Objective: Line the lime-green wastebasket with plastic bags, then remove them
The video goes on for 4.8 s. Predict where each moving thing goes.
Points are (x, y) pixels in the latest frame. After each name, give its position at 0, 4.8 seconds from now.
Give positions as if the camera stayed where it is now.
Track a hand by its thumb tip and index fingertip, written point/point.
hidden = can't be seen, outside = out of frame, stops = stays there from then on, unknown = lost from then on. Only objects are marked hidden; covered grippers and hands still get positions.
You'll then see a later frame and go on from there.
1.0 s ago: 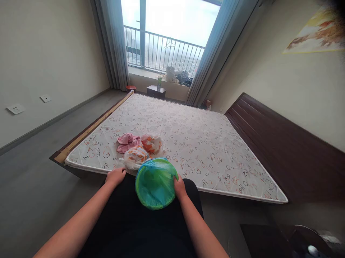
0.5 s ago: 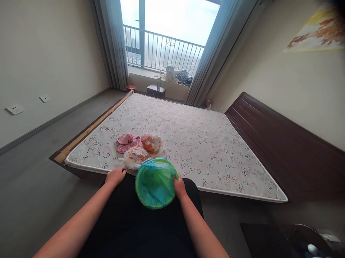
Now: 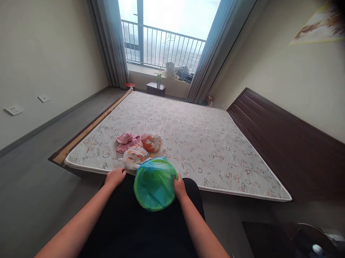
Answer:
lime-green wastebasket: (156, 186) (170, 164)
blue drawstring trash bag: (156, 183) (171, 161)
right hand: (173, 175)/(172, 174) (180, 173)/(184, 169)

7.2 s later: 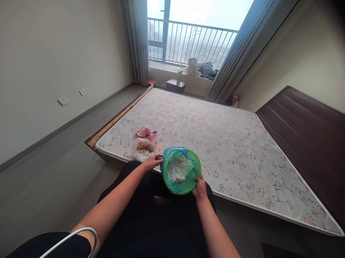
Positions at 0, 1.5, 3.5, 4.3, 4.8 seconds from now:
lime-green wastebasket: (181, 172) (184, 169) (182, 157) stops
blue drawstring trash bag: (180, 168) (184, 167) (182, 161) (186, 163) (178, 166)
left hand: (165, 161)/(164, 158) (172, 164)/(173, 163) (163, 150)/(162, 142) (155, 143)/(159, 146) (171, 149)/(169, 161)
right hand: (195, 178)/(196, 172) (195, 178)/(197, 173) (207, 163)/(211, 160) (216, 163)/(219, 162) (190, 165)/(189, 158)

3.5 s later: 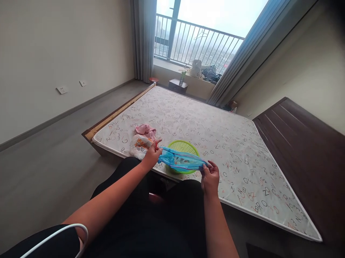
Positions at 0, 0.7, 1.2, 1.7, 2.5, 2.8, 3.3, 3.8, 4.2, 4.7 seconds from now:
blue drawstring trash bag: (181, 161) (184, 163) (178, 165) (176, 165) (179, 168) (178, 164) (179, 165) stops
left hand: (163, 148)/(162, 140) (155, 140)/(159, 144) (172, 148)/(169, 159) (182, 164)/(179, 178) (182, 174)/(182, 172) (183, 180)/(187, 178) (186, 180)/(185, 184) (178, 162)/(176, 166) (177, 160)/(175, 165) (180, 164)/(177, 168)
right hand: (204, 164)/(209, 161) (213, 165)/(216, 164) (189, 165)/(188, 158) (176, 170)/(178, 173) (200, 166)/(199, 170) (197, 166)/(196, 170) (200, 167)/(199, 170) (196, 169)/(193, 170) (187, 171)/(185, 174) (189, 170)/(190, 162)

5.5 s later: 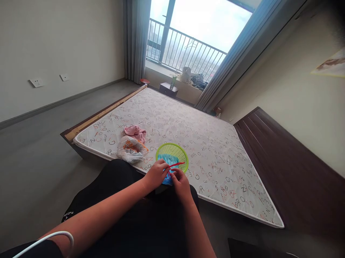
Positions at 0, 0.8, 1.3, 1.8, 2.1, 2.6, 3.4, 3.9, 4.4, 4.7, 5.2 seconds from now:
blue drawstring trash bag: (169, 166) (169, 166) (174, 167) (170, 168) (172, 167) (170, 167) (158, 158) (149, 143) (143, 134) (149, 140) (146, 138)
left hand: (169, 167)/(170, 171) (177, 186)/(177, 187) (170, 178)/(169, 181) unknown
right hand: (171, 173)/(170, 170) (188, 170)/(188, 170) (209, 172)/(210, 173) (183, 177)/(182, 175) (185, 178)/(186, 178) (177, 173)/(175, 172) (160, 187)/(160, 187) (171, 185)/(172, 176) (177, 185)/(178, 179) (176, 184)/(176, 180) (175, 183)/(174, 181)

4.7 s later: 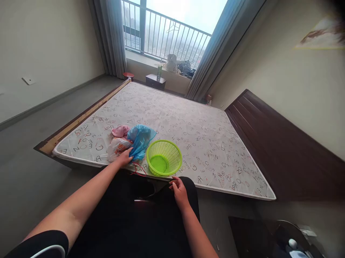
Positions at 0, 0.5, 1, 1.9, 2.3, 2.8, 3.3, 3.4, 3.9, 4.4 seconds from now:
left hand: (133, 157)/(133, 148) (118, 157)/(113, 150) (118, 160)/(117, 154) (121, 161)/(120, 156) (121, 162)/(121, 157) (119, 164)/(122, 159) (119, 164)/(121, 159) stops
right hand: (173, 182)/(172, 178) (172, 182)/(171, 179) (171, 183)/(170, 180) (169, 180)/(167, 178) stops

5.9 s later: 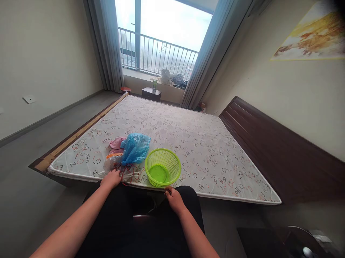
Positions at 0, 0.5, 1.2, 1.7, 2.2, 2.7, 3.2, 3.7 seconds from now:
white plastic bag with orange print: (117, 161) (117, 161) (117, 161) (118, 163) (104, 150) (121, 147) (151, 166) (159, 172)
left hand: (120, 177)/(120, 175) (120, 177)/(120, 175) (120, 177)/(120, 175) (120, 176)/(120, 175) (91, 155)/(87, 157) (105, 146)/(103, 142) (151, 172)/(147, 180) (140, 158)/(135, 165)
right hand: (167, 192)/(164, 190) (167, 192)/(164, 190) (167, 192)/(164, 190) (167, 192)/(164, 190) (167, 192)/(163, 191) (165, 190)/(162, 191) (160, 173)/(161, 170) (190, 167)/(188, 169)

